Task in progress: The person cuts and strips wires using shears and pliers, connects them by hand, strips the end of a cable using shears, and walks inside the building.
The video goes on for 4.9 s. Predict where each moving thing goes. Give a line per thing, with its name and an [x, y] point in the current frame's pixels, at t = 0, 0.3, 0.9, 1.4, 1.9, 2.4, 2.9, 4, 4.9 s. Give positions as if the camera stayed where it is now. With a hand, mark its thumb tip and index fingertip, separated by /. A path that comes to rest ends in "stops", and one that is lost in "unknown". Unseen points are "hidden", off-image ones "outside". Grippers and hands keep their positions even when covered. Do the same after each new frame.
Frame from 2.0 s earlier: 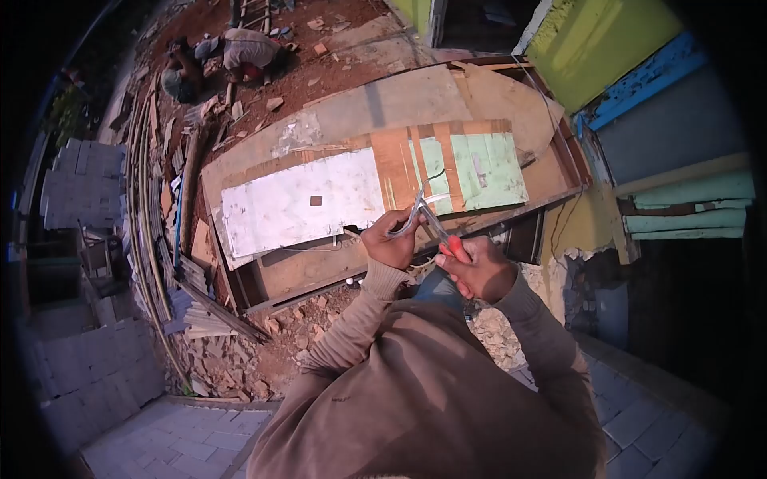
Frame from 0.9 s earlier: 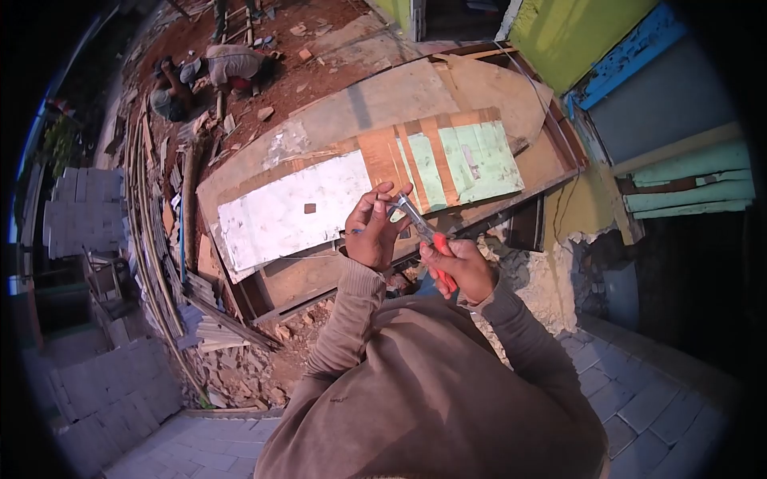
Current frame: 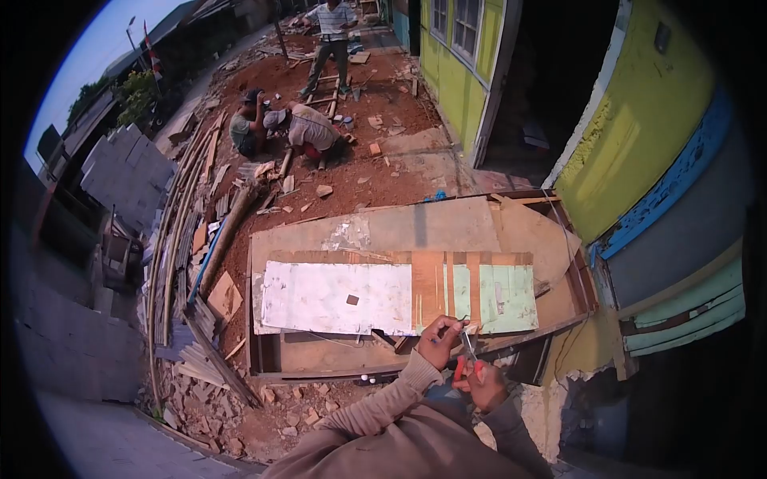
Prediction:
red-handled shears: [471, 357] [471, 354] [466, 354] [475, 347] [484, 342] [489, 346] stops
white sheathed electrical cable: [461, 323] [464, 321] [455, 317] [453, 306] [471, 310] [474, 314] [469, 313] [484, 323] [467, 318]
left hand: [457, 324]/[457, 327] [455, 321]/[456, 325] [447, 312]/[450, 315] [439, 301]/[446, 307] [461, 310]/[463, 311] [468, 309]/[470, 311] [463, 304]/[466, 308] [478, 322]/[479, 322] [463, 302]/[466, 309]
right hand: [468, 372]/[463, 368] [467, 373]/[460, 359] [456, 383]/[448, 351] [475, 363]/[488, 338] [480, 357]/[492, 343] [493, 354]/[501, 354] [475, 352]/[484, 363] [484, 361]/[491, 363] [472, 354]/[479, 369]

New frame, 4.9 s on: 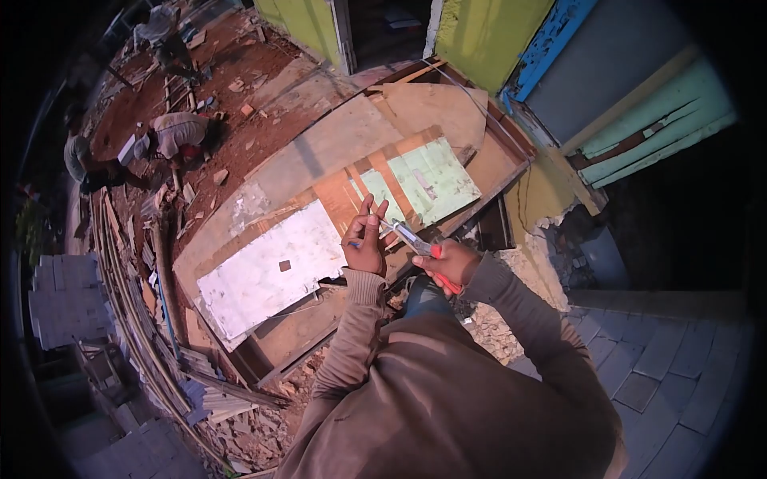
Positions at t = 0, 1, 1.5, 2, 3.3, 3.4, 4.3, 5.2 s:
red-handled shears: [427, 249] [432, 252] [417, 254] [422, 319] [430, 277] [432, 277] [431, 273] [435, 269]
white sheathed electrical cable: [387, 229] [400, 234] [388, 233] [357, 239] [390, 257] [392, 259] [401, 254] [403, 254]
left hand: [373, 215]/[381, 220] [387, 224]/[389, 234] [372, 221]/[377, 228] [337, 224]/[346, 231] [381, 246]/[383, 248] [383, 248]/[386, 249] [391, 256]/[391, 255] [394, 246]/[391, 248]
right hand: [414, 263]/[432, 273] [433, 268]/[436, 256] [429, 280]/[405, 245] [439, 336]/[410, 322] [430, 284]/[443, 283] [429, 285]/[446, 283] [429, 280]/[447, 282] [427, 285]/[450, 276]

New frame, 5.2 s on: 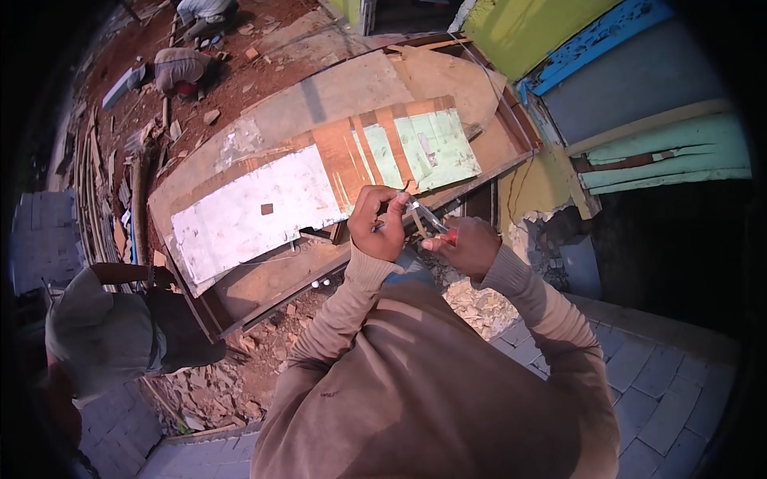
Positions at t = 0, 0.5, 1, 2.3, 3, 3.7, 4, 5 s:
red-handled shears: [439, 230] [446, 209] [432, 208] [414, 147] [386, 131] stops
white sheathed electrical cable: [411, 206] [377, 192] [381, 197] [382, 170] [377, 134] [397, 125] [392, 121] [400, 122]
left hand: [402, 196]/[399, 197] [348, 178]/[352, 179] [360, 173]/[369, 181] [359, 145]/[369, 154] [364, 121]/[367, 133] [380, 97]/[375, 105] [376, 89]/[374, 95] [369, 92]/[374, 103]
right hand: [425, 245]/[449, 241] [433, 210]/[429, 223] [416, 212]/[409, 225] [415, 150]/[408, 160] [380, 139]/[380, 130] [387, 113]/[390, 114] [381, 110]/[382, 111] [389, 111]/[387, 115]

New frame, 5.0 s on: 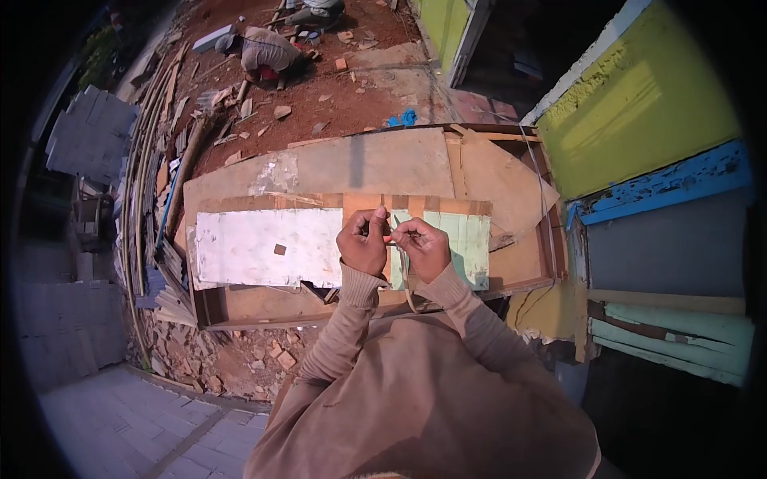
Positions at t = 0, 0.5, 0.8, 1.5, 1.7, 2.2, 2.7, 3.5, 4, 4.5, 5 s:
white sheathed electrical cable: [401, 248] [406, 253] [404, 250] [414, 240] [417, 244] [411, 247] [410, 246] [406, 242] [417, 250] [418, 251] [407, 245]
left hand: [380, 210]/[384, 218] [378, 209]/[385, 219] [376, 212]/[385, 220] [390, 224]/[390, 214] [390, 223]/[392, 219] [381, 218]/[384, 218] [381, 217]/[386, 216] [380, 214]/[387, 214] [397, 235]/[402, 232] [380, 222]/[388, 223] [378, 217]/[385, 217]
right hand: [395, 232]/[395, 233] [401, 238]/[397, 237] [415, 226]/[398, 235] [401, 237]/[404, 233] [399, 240]/[402, 239] [402, 242]/[404, 239] [399, 242]/[400, 241] [409, 237]/[403, 242] [415, 229]/[409, 237] [420, 240]/[415, 241] [417, 242]/[408, 245]

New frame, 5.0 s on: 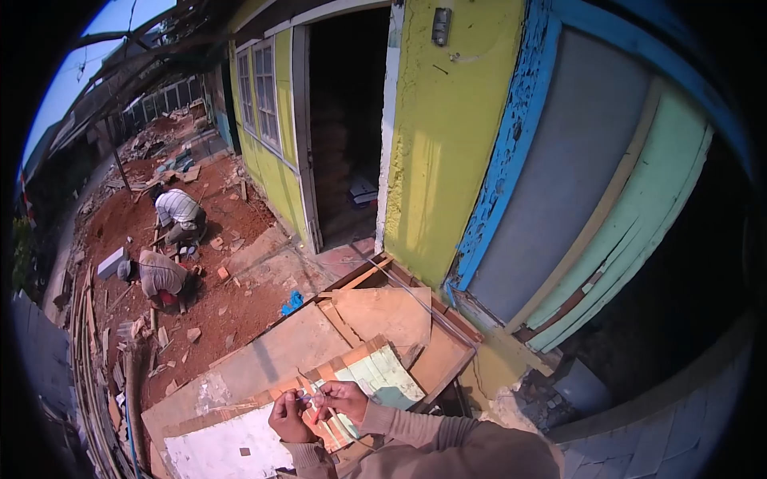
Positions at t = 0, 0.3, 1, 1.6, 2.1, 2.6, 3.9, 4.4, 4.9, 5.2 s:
white sheathed electrical cable: [316, 402] [322, 394] [320, 400] [333, 399] [333, 408] [330, 402] [318, 404] [316, 406] [322, 411] [322, 409]
left hand: [286, 393]/[292, 391] [304, 393]/[308, 390] [299, 395]/[304, 393] [324, 400]/[325, 399] [302, 396]/[307, 395] [318, 395]/[323, 398] [301, 392]/[309, 394] [306, 397]/[316, 398] [314, 402]/[315, 407] [316, 401]/[319, 404]
right hand: [319, 397]/[317, 402] [326, 386]/[320, 391] [323, 402]/[314, 393] [333, 397]/[330, 390] [329, 403]/[328, 404] [326, 399]/[326, 402] [319, 395]/[320, 399] [319, 396]/[315, 390] [323, 398]/[323, 407] [325, 394]/[328, 401]

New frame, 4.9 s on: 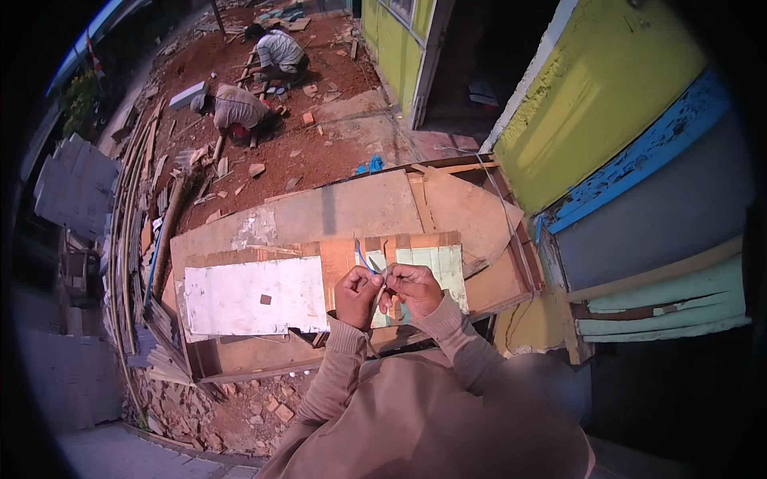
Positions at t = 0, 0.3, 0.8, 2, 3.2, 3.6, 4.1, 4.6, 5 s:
white sheathed electrical cable: [381, 289] [380, 286] [383, 285] [398, 286] [395, 288] [381, 287] [388, 283] [378, 286] [382, 283]
left hand: [376, 275]/[373, 280] [377, 274]/[379, 278] [382, 281]/[390, 279] [394, 283]/[398, 291] [393, 280]/[402, 280] [368, 273]/[376, 270] [378, 273]/[390, 270] [369, 278]/[378, 278] [371, 277]/[384, 271]
right hand: [390, 275]/[385, 285] [394, 270]/[392, 280] [385, 274]/[390, 267] [395, 274]/[398, 276] [396, 282]/[412, 286] [387, 292]/[393, 290] [392, 280]/[390, 281] [382, 284]/[379, 297] [381, 286]/[378, 288]

